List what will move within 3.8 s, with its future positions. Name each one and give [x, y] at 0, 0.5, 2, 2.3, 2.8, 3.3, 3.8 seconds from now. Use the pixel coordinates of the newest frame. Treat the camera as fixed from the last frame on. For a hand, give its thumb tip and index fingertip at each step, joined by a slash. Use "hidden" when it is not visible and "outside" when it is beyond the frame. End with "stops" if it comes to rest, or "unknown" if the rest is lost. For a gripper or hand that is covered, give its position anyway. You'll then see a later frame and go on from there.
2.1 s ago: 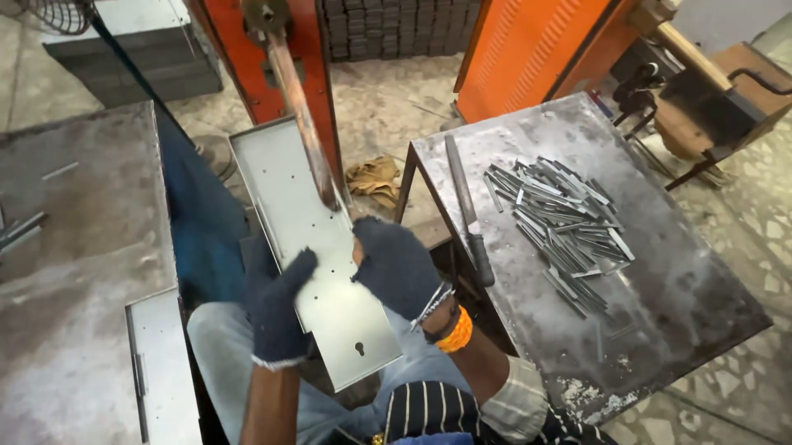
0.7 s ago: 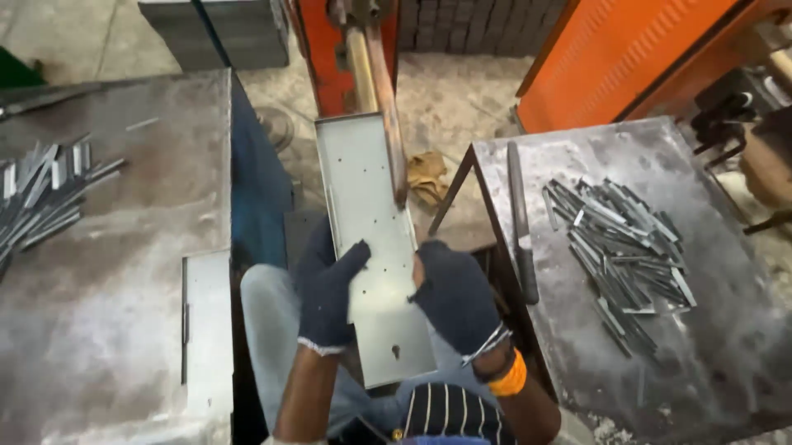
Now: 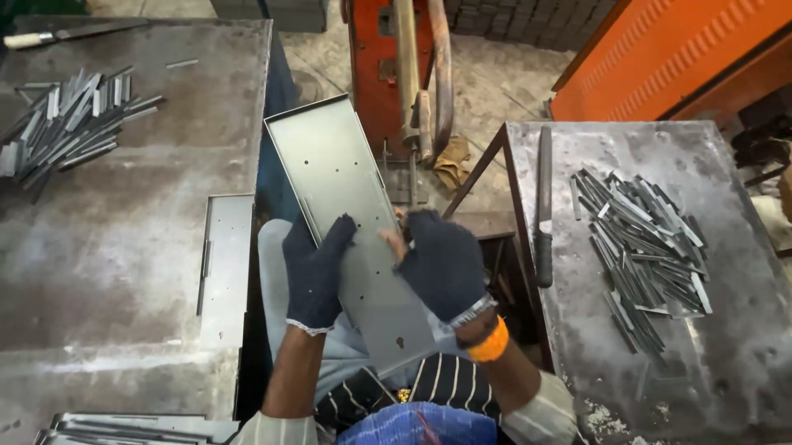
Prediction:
flanged metal plate with keyhole: [350, 232] [250, 308] outside outside outside hidden hidden
flanged metal plate with keyhole: [226, 269] hidden [217, 260] [185, 225] [273, 228] [429, 244] [474, 255]
small flat metal gauge piece: [403, 227] [346, 255] hidden [326, 276] [361, 244] [509, 252] [624, 240]
left hand: [347, 221]/[344, 212] [222, 292]/[219, 287] [249, 272]/[185, 256] [227, 235]/[152, 228] [252, 227]/[262, 229] [421, 224]/[422, 218] [465, 236]/[464, 233]
right hand: [385, 236]/[408, 233] [357, 270]/[373, 265] [317, 309]/[326, 297] [334, 285]/[339, 280] [373, 258]/[376, 253] [518, 260]/[529, 262] [615, 246]/[637, 243]

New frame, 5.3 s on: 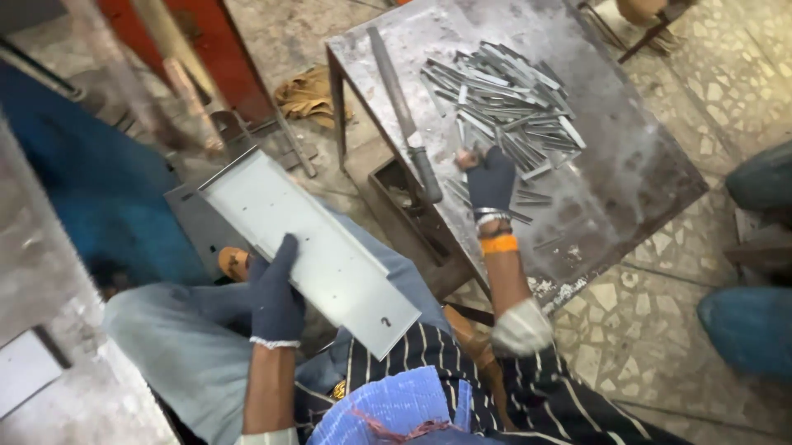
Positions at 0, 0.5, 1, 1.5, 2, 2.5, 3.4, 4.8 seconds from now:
flanged metal plate with keyhole: [309, 251] [263, 266] [237, 290] [201, 316] [156, 297] [141, 252] [118, 206] outside
small flat metal gauge piece: hidden [302, 262] [266, 267] hidden hidden hidden hidden [132, 412]
thin metal angle strip: [462, 133] [415, 162] [351, 201] [258, 257] [238, 227] [221, 183] [207, 156] hidden
left hand: [289, 241]/[289, 231] [286, 259]/[288, 252] [272, 269]/[274, 258] [243, 285]/[241, 274] [234, 273]/[219, 257] [193, 226]/[185, 205] [157, 165]/[152, 143] [94, 427]/[82, 419]
right hand: [458, 154]/[472, 162] [299, 270]/[303, 254] [276, 270]/[275, 262] [275, 269]/[279, 238] [253, 254]/[233, 211] [233, 206]/[250, 204] [227, 196]/[240, 184] [152, 421]/[162, 400]

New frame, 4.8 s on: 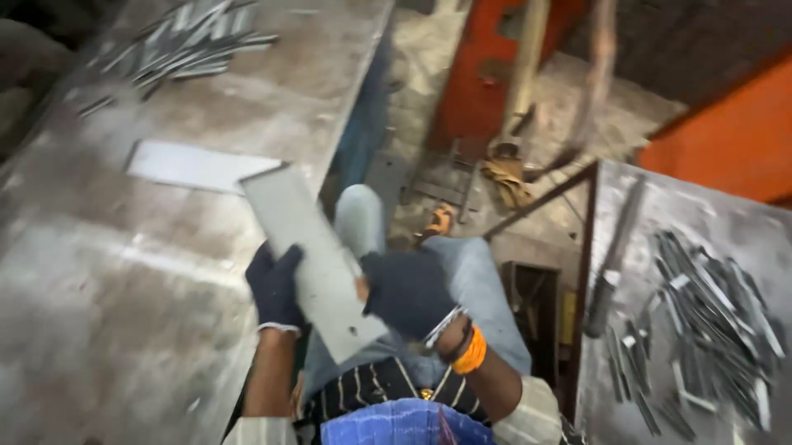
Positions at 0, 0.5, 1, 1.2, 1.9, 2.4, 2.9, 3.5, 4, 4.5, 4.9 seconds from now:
flanged metal plate with keyhole: [311, 260] [133, 354] [133, 354] [133, 354] [133, 354] hidden hidden hidden hidden hidden hidden
flanged metal plate with keyhole: [204, 167] [204, 167] [242, 174] [254, 181] [300, 220] [342, 174] [457, 260] [538, 292] [535, 294] [530, 293] [500, 282]
small flat metal gauge piece: [354, 267] [333, 290] [382, 272] [389, 270] [388, 278] [447, 247] [512, 242] [659, 317] [657, 325] [653, 310] [521, 268]
left hand: [296, 250]/[290, 237] [207, 289]/[155, 280] [325, 180]/[292, 150] [309, 181]/[266, 145] [329, 221]/[282, 185] [348, 163]/[348, 157] [472, 234]/[473, 223] [569, 271]/[568, 261] [562, 270]/[563, 261] [548, 263]/[549, 254] [511, 262]/[517, 257]
right hand: [360, 284]/[371, 277] [340, 308]/[356, 300] [384, 291]/[401, 290] [392, 287]/[409, 288] [391, 294]/[408, 294] [447, 264]/[460, 276] [516, 252]/[513, 259] [649, 320]/[669, 334] [668, 312]/[677, 324] [669, 300]/[668, 307] [522, 275]/[528, 275]

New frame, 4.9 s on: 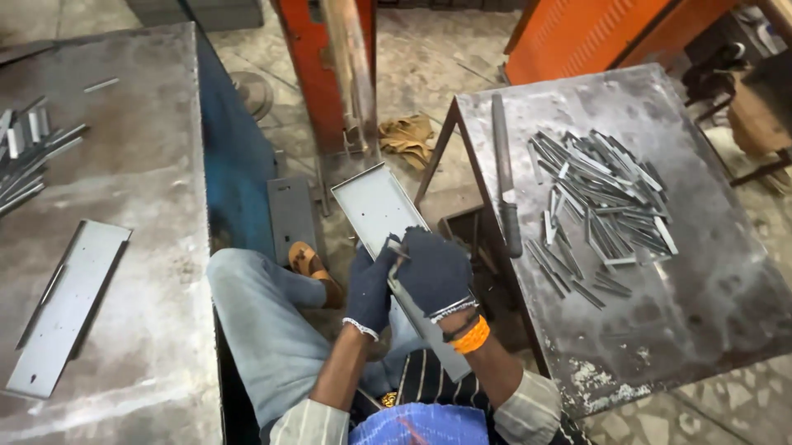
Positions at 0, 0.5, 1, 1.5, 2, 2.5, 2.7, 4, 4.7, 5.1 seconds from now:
flanged metal plate with keyhole: [398, 266] [395, 257] [378, 255] [344, 260] [336, 250] [343, 221] [345, 215] [337, 169] [346, 191] [238, 282]
small flat metal gauge piece: [397, 248] [402, 223] [383, 248] hidden hidden hidden hidden hidden hidden hidden
thin metal angle strip: hidden hidden hidden [374, 229] [374, 218] [378, 183] [379, 177] [375, 153] [382, 177] hidden
left hand: [388, 247]/[396, 239] [384, 246]/[384, 228] [374, 247]/[375, 242] [340, 254]/[334, 244] [340, 247]/[329, 229] [337, 204]/[330, 187] [338, 196]/[331, 178] [327, 138]/[323, 119] [334, 175]/[331, 154] [229, 269]/[216, 253]
right hand: [401, 255]/[406, 252] [412, 231]/[420, 231] [390, 264]/[391, 242] [382, 252]/[386, 242] [379, 249]/[377, 205] [380, 213]/[391, 203] [379, 203]/[390, 194] [380, 196]/[389, 189] [389, 222]/[400, 216] [278, 278]/[290, 273]

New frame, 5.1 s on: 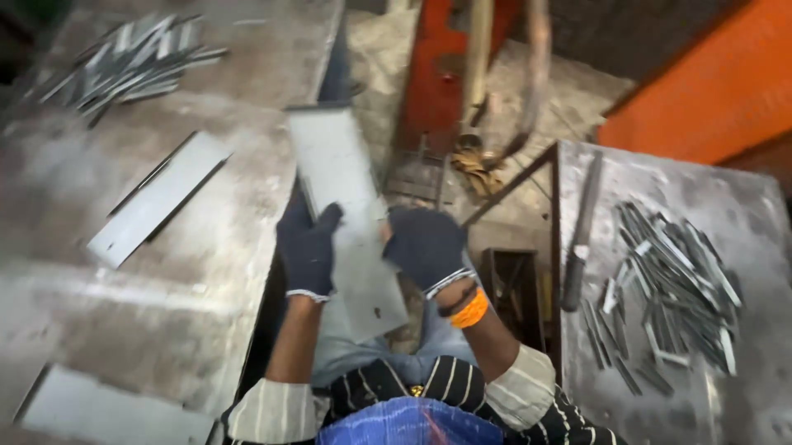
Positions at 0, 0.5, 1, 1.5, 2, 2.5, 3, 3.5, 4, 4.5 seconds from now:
flanged metal plate with keyhole: [345, 222] [127, 398] [108, 411] [108, 411] [108, 411] [108, 411] hidden hidden hidden hidden
flanged metal plate with keyhole: [160, 198] [160, 198] [160, 198] [197, 216] [261, 258] [278, 216] [433, 244] [484, 262] [489, 259] [495, 263]
small flat metal gauge piece: hidden [247, 324] [273, 311] [315, 282] [318, 275] [405, 223] [576, 263] [612, 298] [609, 260] [505, 252]
left hand: [338, 209]/[330, 190] [101, 405]/[105, 399] [198, 267]/[168, 254] [244, 223]/[207, 217] [292, 251]/[231, 233] [285, 223]/[260, 187] [425, 215]/[427, 209] [482, 232]/[481, 222] [480, 244]/[476, 231] [484, 249]/[488, 247]
right hand: [382, 234]/[391, 233] [258, 331]/[268, 323] [281, 317]/[296, 316] [322, 288]/[330, 290] [326, 282]/[332, 284] [410, 231]/[410, 230] [570, 270]/[586, 282] [610, 307]/[626, 315] [615, 272]/[618, 275] [515, 257]/[527, 249]

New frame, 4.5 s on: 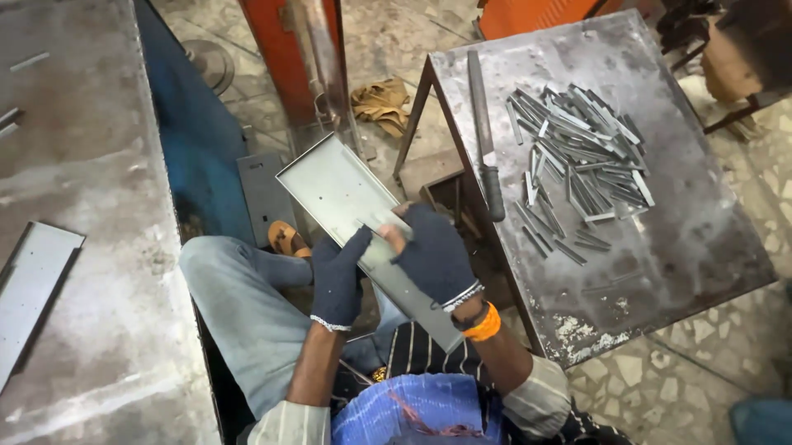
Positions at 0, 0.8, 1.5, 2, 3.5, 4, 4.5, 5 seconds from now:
flanged metal plate with keyhole: [371, 242] [318, 249] [306, 202] [309, 192] [288, 137] [293, 159] [112, 396] outside
thin metal angle strip: hidden [365, 211] [357, 163] [354, 149] [348, 129] [352, 140] hidden hidden
left hand: [359, 231]/[368, 225] [324, 236]/[323, 222] [319, 196]/[309, 176] [316, 180]/[311, 165] [290, 107]/[290, 96] [298, 146]/[298, 129] [144, 363]/[130, 359] outside
right hand: [385, 229]/[396, 214] [367, 226]/[372, 200] [361, 183]/[382, 197] [357, 168]/[377, 183] [354, 167]/[361, 159] [366, 187]/[376, 184] [209, 358]/[227, 343] outside/[176, 438]

